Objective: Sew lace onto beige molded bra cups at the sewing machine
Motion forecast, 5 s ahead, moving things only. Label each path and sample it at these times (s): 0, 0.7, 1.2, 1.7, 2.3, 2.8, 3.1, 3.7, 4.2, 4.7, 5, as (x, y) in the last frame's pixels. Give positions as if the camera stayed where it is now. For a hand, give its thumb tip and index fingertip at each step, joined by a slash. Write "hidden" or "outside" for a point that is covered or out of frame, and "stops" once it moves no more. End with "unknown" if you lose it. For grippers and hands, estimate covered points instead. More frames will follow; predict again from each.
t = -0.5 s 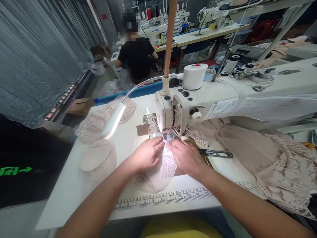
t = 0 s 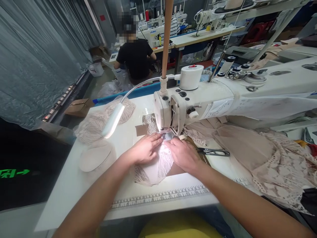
beige bra cup with lace: (153, 162) (151, 162) (154, 161) (150, 159) (149, 159) (148, 158) (148, 157) (144, 142) (143, 140) stops
left hand: (154, 152)/(163, 140) (156, 159)/(157, 162) (159, 161)/(162, 160) (169, 166)/(172, 162) (157, 163)/(165, 158) (157, 162)/(165, 150) (156, 160)/(164, 148) (154, 146)/(162, 139) (155, 145)/(163, 140) (155, 144)/(163, 138) (156, 143)/(163, 137)
right hand: (173, 146)/(166, 145) (179, 158)/(170, 155) (179, 167)/(172, 165) (182, 170)/(172, 168) (182, 162)/(174, 163) (181, 162)/(174, 163) (181, 161)/(173, 162) (174, 149)/(169, 150) (175, 146)/(166, 144) stops

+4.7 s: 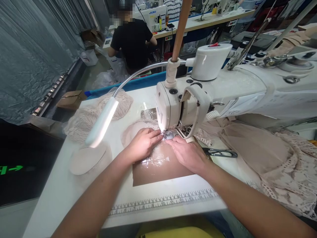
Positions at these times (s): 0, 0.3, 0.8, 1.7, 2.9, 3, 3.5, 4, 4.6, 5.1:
beige bra cup with lace: (142, 138) (142, 138) (148, 157) (151, 161) (150, 147) (149, 147) (148, 143) stops
left hand: (155, 143)/(164, 136) (157, 142)/(164, 136) (159, 153)/(157, 152) (165, 154)/(167, 145) (161, 150)/(166, 143) (161, 150)/(166, 143) (159, 147)/(164, 138) (161, 150)/(165, 141) (161, 154)/(164, 148) (158, 150)/(165, 145)

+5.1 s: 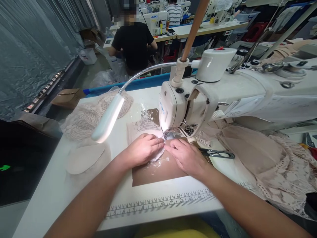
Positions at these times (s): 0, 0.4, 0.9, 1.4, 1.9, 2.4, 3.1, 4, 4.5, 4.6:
beige bra cup with lace: (146, 141) (146, 140) (146, 142) (146, 142) (147, 142) (146, 142) (146, 142) (144, 140) (141, 136) (140, 135)
left hand: (158, 150)/(165, 145) (158, 151)/(165, 145) (162, 151)/(165, 142) (161, 151)/(165, 145) (163, 152)/(165, 142) (164, 153)/(162, 155) (163, 154)/(165, 149) (163, 154)/(167, 149) (158, 144)/(163, 137) (156, 141)/(161, 135)

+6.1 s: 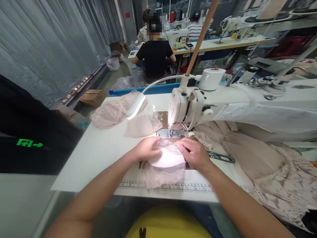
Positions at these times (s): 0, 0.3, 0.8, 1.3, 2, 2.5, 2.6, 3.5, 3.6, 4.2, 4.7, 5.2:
beige bra cup with lace: (165, 162) (165, 159) (167, 159) (165, 156) (161, 146) (159, 142) (159, 142) (158, 141) (158, 141) (158, 140) (158, 136) (159, 134)
left hand: (162, 152)/(163, 147) (159, 135)/(160, 137) (171, 147)/(174, 144) (170, 148)/(173, 137) (171, 147)/(173, 143) (168, 143)/(171, 138) (168, 142)/(170, 138) (170, 148)/(175, 142) (170, 148)/(174, 141) (169, 145)/(175, 139) (169, 141)/(173, 135) (168, 146)/(172, 134)
right hand: (180, 144)/(176, 145) (176, 150)/(179, 158) (177, 147)/(174, 143) (176, 145)/(174, 143) (183, 144)/(174, 143) (183, 144)/(173, 143) (183, 143)/(173, 141) (182, 143)/(174, 142) (181, 143)/(174, 141) (180, 142)/(174, 141) (181, 142)/(173, 141) (180, 145)/(173, 144)

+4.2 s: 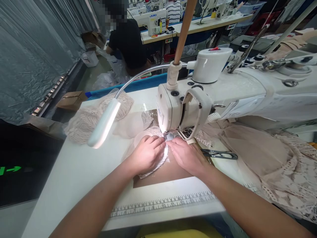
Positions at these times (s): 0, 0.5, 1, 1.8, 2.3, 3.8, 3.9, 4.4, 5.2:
beige bra cup with lace: (148, 152) (148, 147) (148, 145) (148, 145) (149, 145) (149, 146) (149, 147) (149, 146) (149, 142)
left hand: (163, 153)/(168, 144) (161, 148)/(165, 139) (161, 156)/(163, 139) (157, 156)/(162, 150) (161, 159)/(166, 147) (161, 165)/(166, 161) (161, 165)/(166, 162) (161, 161)/(167, 157) (162, 151)/(167, 145)
right hand: (174, 146)/(167, 146) (175, 147)/(166, 146) (175, 150)/(166, 149) (176, 150)/(165, 148) (176, 151)/(168, 148) (176, 165)/(166, 164) (177, 164)/(167, 163) (176, 163)/(167, 161) (177, 155)/(170, 156)

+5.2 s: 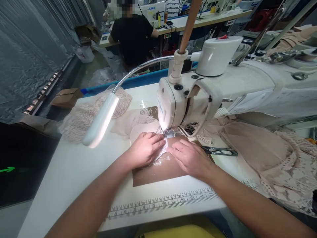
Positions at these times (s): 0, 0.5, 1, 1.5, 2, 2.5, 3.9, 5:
beige bra cup with lace: (148, 139) (146, 136) (145, 135) (147, 149) (147, 149) (146, 147) (141, 137) (168, 180)
left hand: (162, 149)/(167, 142) (158, 146)/(166, 141) (158, 143)/(164, 135) (158, 151)/(158, 146) (165, 154)/(168, 145) (165, 154)/(168, 145) (156, 142)/(162, 133) (169, 196)/(180, 180)
right hand: (177, 152)/(170, 153) (176, 146)/(167, 142) (176, 145)/(167, 141) (178, 144)/(170, 140) (177, 146)/(168, 146) (177, 153)/(171, 154) (171, 147)/(165, 142) (221, 156)/(208, 151)

